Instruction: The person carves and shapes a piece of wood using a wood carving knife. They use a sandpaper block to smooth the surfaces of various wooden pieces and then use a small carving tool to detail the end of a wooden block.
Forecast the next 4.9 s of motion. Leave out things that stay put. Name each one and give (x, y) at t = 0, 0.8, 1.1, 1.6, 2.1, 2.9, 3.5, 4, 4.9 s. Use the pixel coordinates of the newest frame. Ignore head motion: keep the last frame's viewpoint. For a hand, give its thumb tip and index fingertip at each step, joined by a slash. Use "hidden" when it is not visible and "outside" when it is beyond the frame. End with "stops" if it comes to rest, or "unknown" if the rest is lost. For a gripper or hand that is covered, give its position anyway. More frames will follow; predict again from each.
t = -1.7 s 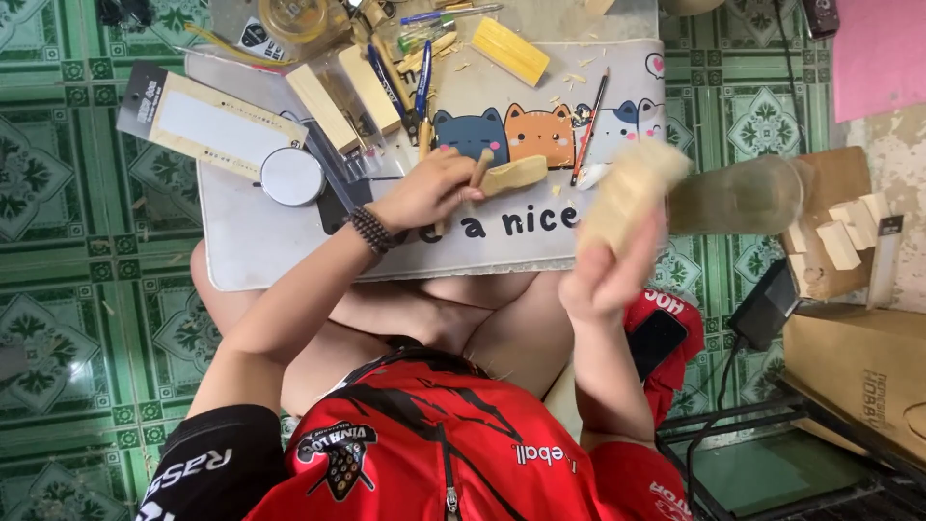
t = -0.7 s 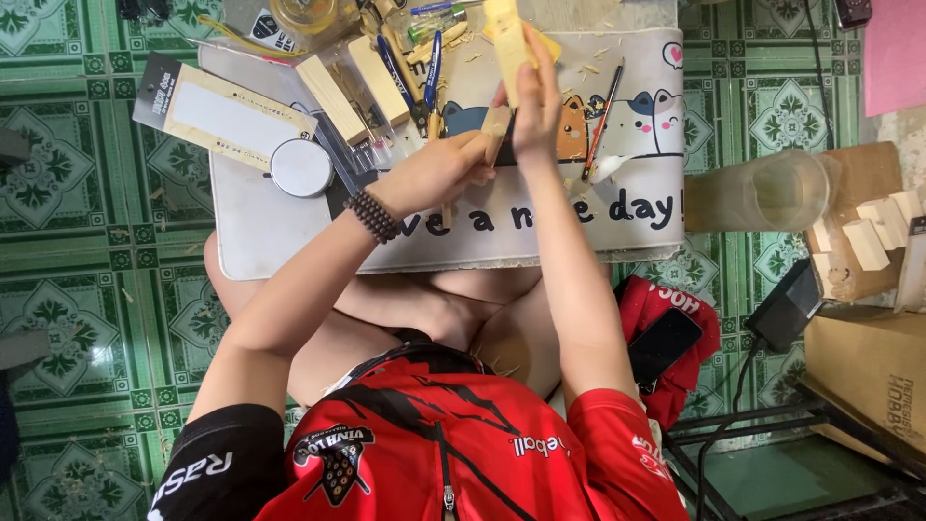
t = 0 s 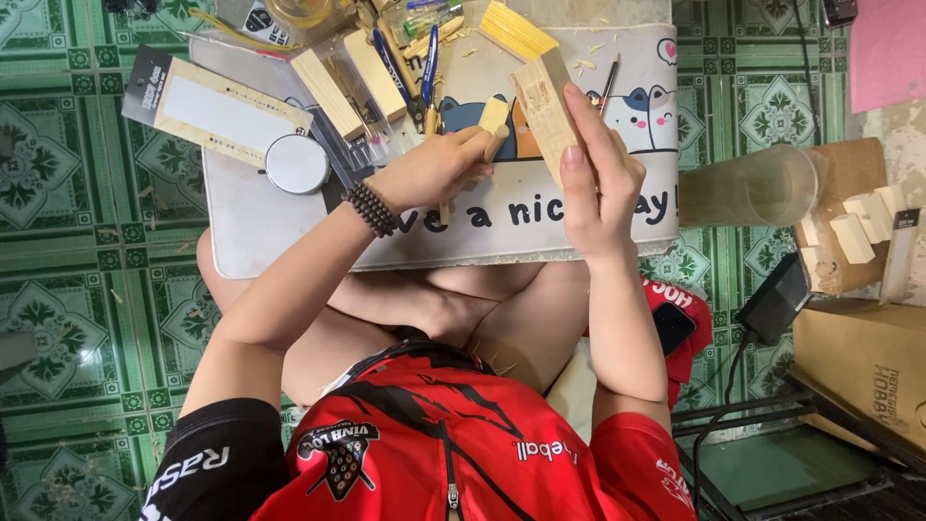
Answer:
long pale wooden block: (551, 113) (515, 148) (541, 144) (629, 130) (627, 133) (617, 118) (532, 144) (555, 131) (497, 86)
small yellowish carved wood piece: (492, 123) (489, 124) (488, 124) (489, 127) (486, 123) (483, 121) (484, 120) (486, 124) (477, 148)
wooden-handled carving chisel: (493, 145) (498, 152) (499, 154) (502, 148) (500, 140) (502, 146) (497, 149) (491, 131) (439, 165)
left hand: (486, 168)/(481, 165) (498, 176)/(484, 170) (499, 174)/(483, 170) (499, 175)/(483, 176) (497, 169)/(481, 168) (498, 169)/(481, 171) (499, 167)/(483, 167) (499, 159)/(484, 158) (463, 174)/(461, 160)
right hand: (573, 149)/(573, 97) (510, 179)/(512, 128) (544, 176)/(540, 129) (594, 205)/(605, 172) (569, 188)/(579, 157) (595, 186)/(613, 145) (530, 176)/(520, 127) (565, 176)/(569, 116) (491, 115)/(513, 69)

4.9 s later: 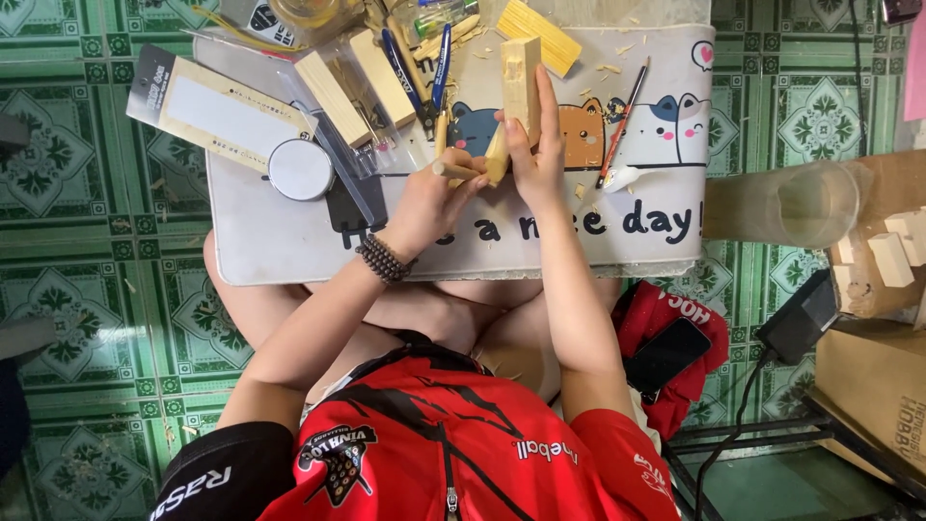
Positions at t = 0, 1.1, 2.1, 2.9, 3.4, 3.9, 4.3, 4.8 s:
long pale wooden block: (521, 90) (519, 98) (521, 97) (521, 99) (533, 102) (577, 181) (574, 187) (561, 179)
small yellowish carved wood piece: (496, 153) (501, 159) (502, 160) (501, 161) (505, 152) (508, 142) stops
wooden-handled carving chisel: (456, 171) (463, 169) (465, 171) (464, 172) (479, 177) (494, 168) (512, 170) (501, 167)
left hand: (480, 181)/(478, 166) (486, 180)/(472, 175) (484, 184)/(475, 174) (485, 185)/(472, 175) (499, 188)/(483, 182) (503, 190)/(486, 189) stops
right hand: (513, 121)/(540, 73) (512, 128)/(535, 79) (513, 129)/(535, 78) (512, 129)/(536, 78) (533, 126)/(544, 63) (570, 239)/(570, 179) (581, 230)/(589, 163) (557, 220)/(558, 162)

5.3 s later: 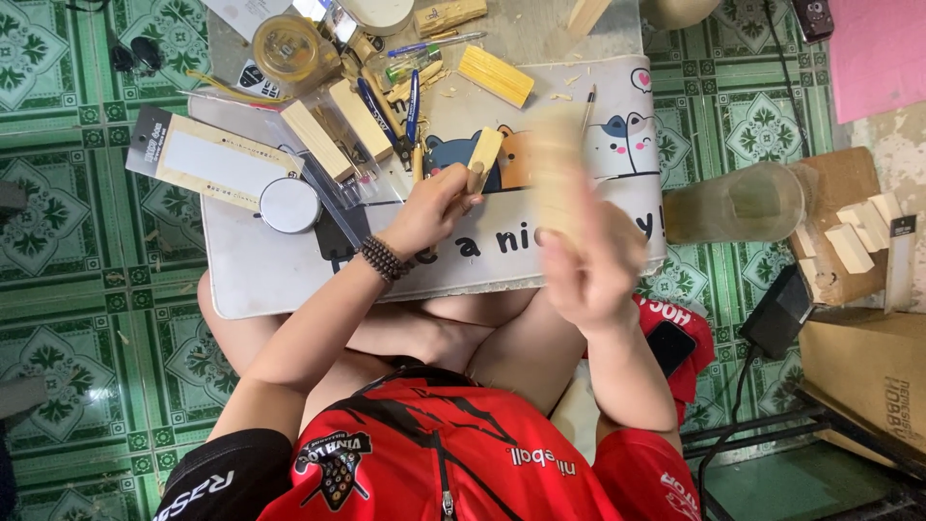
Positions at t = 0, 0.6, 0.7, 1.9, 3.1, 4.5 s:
long pale wooden block: (558, 177) (506, 160) (547, 132) (494, 93) (503, 103) (503, 104)
wooden-handled carving chisel: (475, 178) (472, 172) (476, 169) (470, 173) (454, 186) (461, 197)
right hand: (557, 234)/(568, 183) (515, 202)/(505, 136) (546, 186)/(559, 126) (499, 118)/(509, 77) (503, 130)/(518, 88) (503, 130)/(517, 88)

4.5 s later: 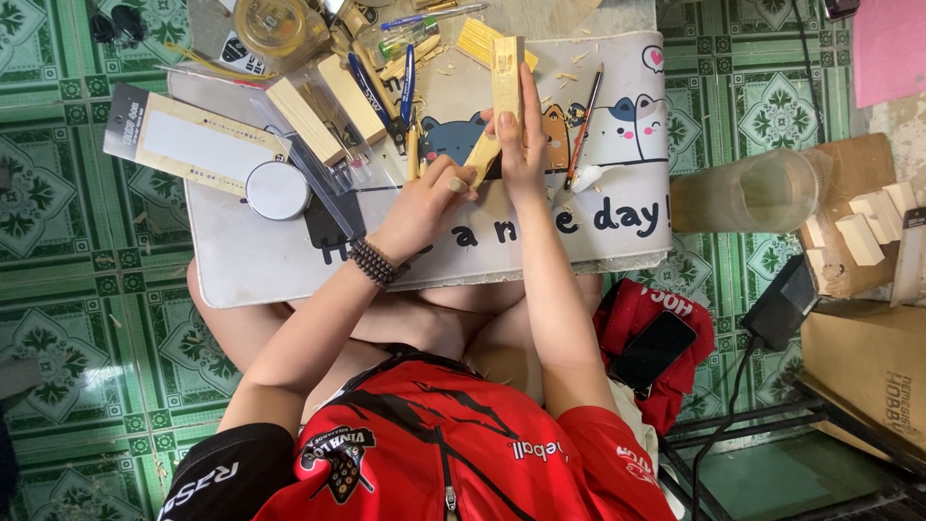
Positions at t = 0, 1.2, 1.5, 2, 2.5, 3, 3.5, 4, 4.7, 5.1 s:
long pale wooden block: (506, 87) (508, 87) (552, 84) (497, 176) (491, 172) (541, 133) (515, 74) (504, 76) stops
small yellowish carved wood piece: (482, 156) (483, 157) (490, 145) (493, 138) (498, 130) (487, 140) (475, 165) (478, 174) stops
wooden-handled carving chisel: (460, 187) (465, 184) (474, 173) (477, 165) (480, 157) (483, 149) (434, 200) (447, 190) (443, 171) (439, 170)
left hand: (470, 189)/(468, 179) (470, 188)/(477, 176) (476, 185)/(469, 184) (485, 188)/(472, 188) (489, 186)/(475, 181) (477, 182)/(459, 177) (451, 197)/(456, 203) (459, 201)/(456, 197) (457, 191)/(443, 193) (458, 189)/(447, 189)
right hand: (506, 116)/(522, 69) (508, 116)/(523, 70) (556, 130)/(576, 72) (513, 215)/(488, 171) (499, 213)/(480, 166) (544, 171)/(555, 119) (514, 92)/(534, 56) (504, 98)/(522, 59) stops

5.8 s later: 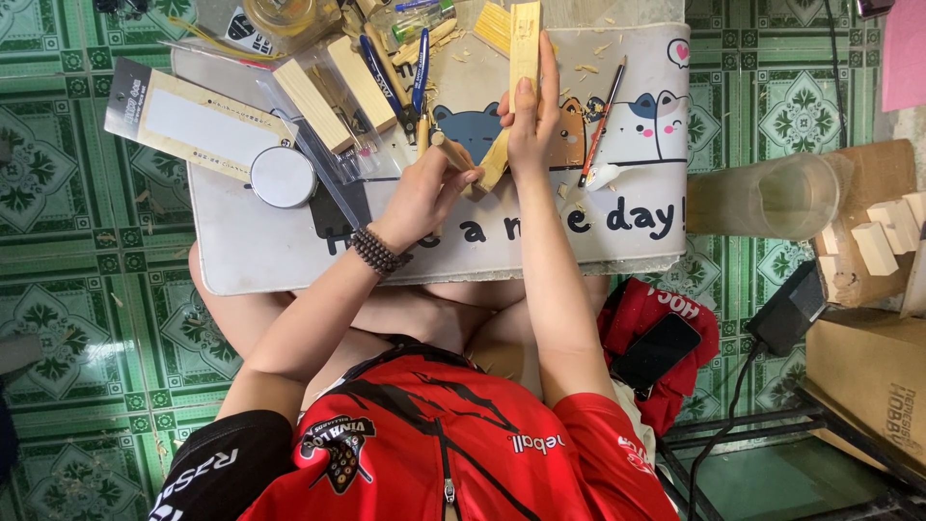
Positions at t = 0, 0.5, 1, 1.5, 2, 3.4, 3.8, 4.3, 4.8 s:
long pale wooden block: (524, 58) (518, 110) (618, 139) (518, 149) (495, 151) (518, 69) (515, 64) (545, 84) (653, 188)
small yellowish carved wood piece: (493, 161) (499, 155) (509, 146) (515, 139) (520, 132) (493, 166) (493, 165) (493, 144) (493, 142)
wooden-handled carving chisel: (451, 152) (473, 161) (484, 166) (489, 154) hidden (460, 168) (476, 171) (495, 174) (501, 167)
left hand: (474, 174)/(462, 174) (483, 178)/(472, 176) (494, 185)/(477, 185) (497, 173)/(480, 173) (499, 169)/(483, 169) (470, 185)/(467, 188) (479, 190)/(485, 190) (487, 187)/(487, 191) (500, 190)/(491, 187)
right hand: (527, 81)/(542, 39) (538, 154)/(537, 91) (597, 221)/(655, 128) (532, 200)/(516, 173) (500, 189)/(477, 140) (504, 100)/(522, 63) (502, 99)/(520, 62) (551, 116)/(560, 51) (597, 254)/(695, 198)

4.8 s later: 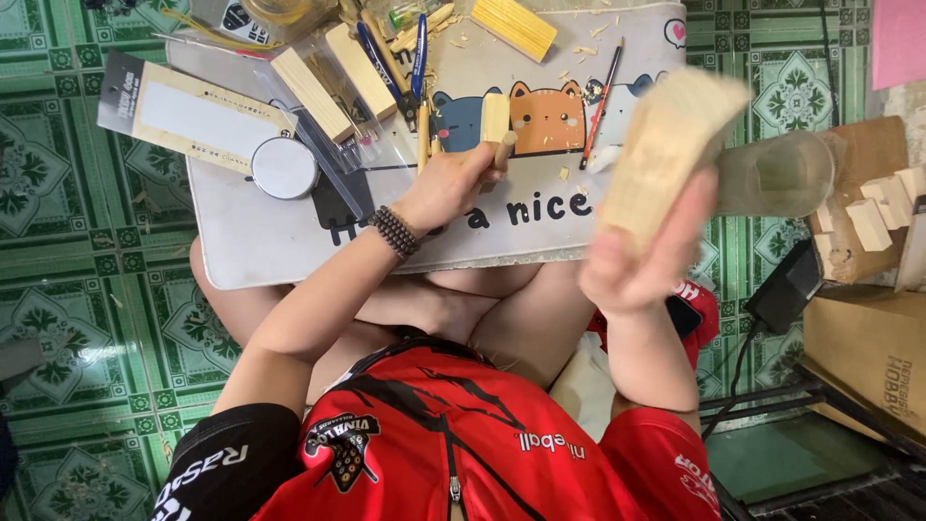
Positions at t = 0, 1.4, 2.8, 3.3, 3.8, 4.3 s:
long pale wooden block: (666, 159) (552, 151) (527, 60) (525, 63) (638, 113) (617, 150)
small yellowish carved wood piece: (495, 126) (488, 118) (490, 133) (490, 132) (494, 110) (493, 107)
wooden-handled carving chisel: (503, 151) (497, 146) (460, 137) (474, 149) (496, 141) (496, 139)
left hand: (503, 174)/(495, 171) (492, 166)/(487, 170) (472, 157)/(472, 156) (479, 160)/(476, 166) (481, 140)/(480, 161) (494, 150)/(497, 157)
right hand: (609, 229)/(708, 167) (559, 204)/(554, 158) (529, 87)/(547, 44) (528, 92)/(546, 47) (612, 194)/(665, 131) (557, 193)/(562, 149)

